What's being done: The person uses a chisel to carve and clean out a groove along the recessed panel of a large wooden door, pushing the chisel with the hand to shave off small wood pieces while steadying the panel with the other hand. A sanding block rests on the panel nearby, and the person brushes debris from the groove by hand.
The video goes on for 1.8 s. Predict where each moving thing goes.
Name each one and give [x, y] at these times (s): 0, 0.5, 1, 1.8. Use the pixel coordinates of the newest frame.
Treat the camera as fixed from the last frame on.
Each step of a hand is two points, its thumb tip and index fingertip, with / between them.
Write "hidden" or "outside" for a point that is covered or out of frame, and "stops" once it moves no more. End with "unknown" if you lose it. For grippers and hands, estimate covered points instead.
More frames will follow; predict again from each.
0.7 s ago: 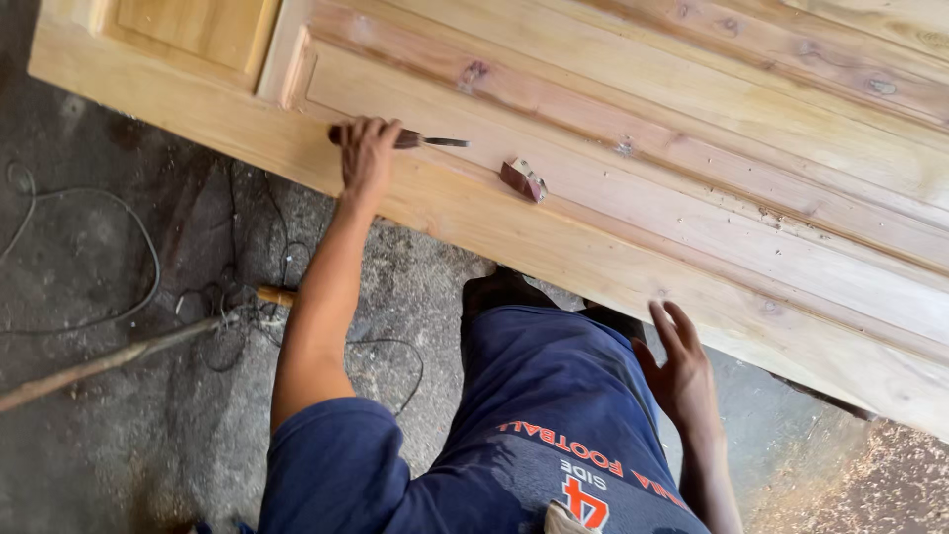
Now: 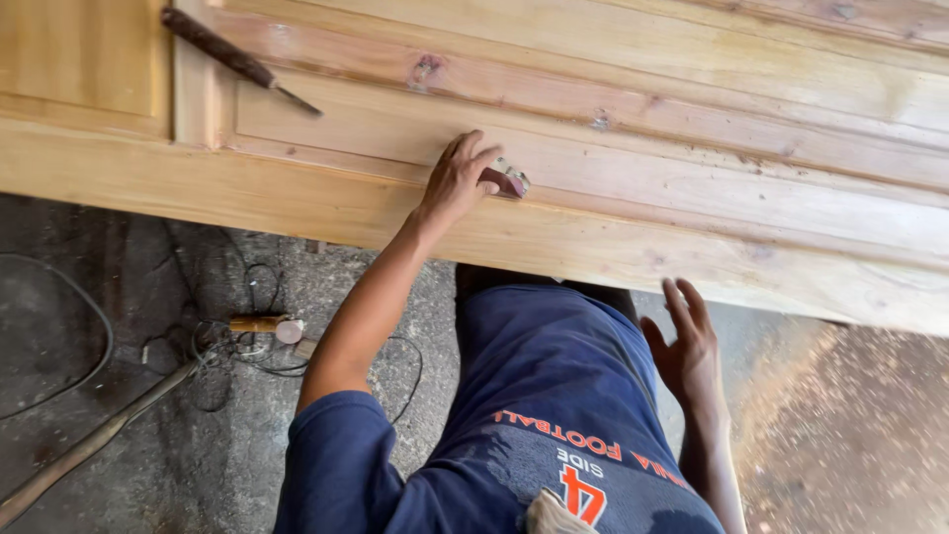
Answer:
folded reddish sandpaper block: [504, 181] [577, 228] [623, 273] [664, 231]
left hand: [500, 184]/[506, 139] [567, 242]/[563, 235] [604, 277]/[618, 258] [643, 228]/[650, 221]
right hand: [644, 323]/[667, 281] [599, 266]/[620, 220] [635, 280]/[637, 261] [653, 238]/[672, 204]

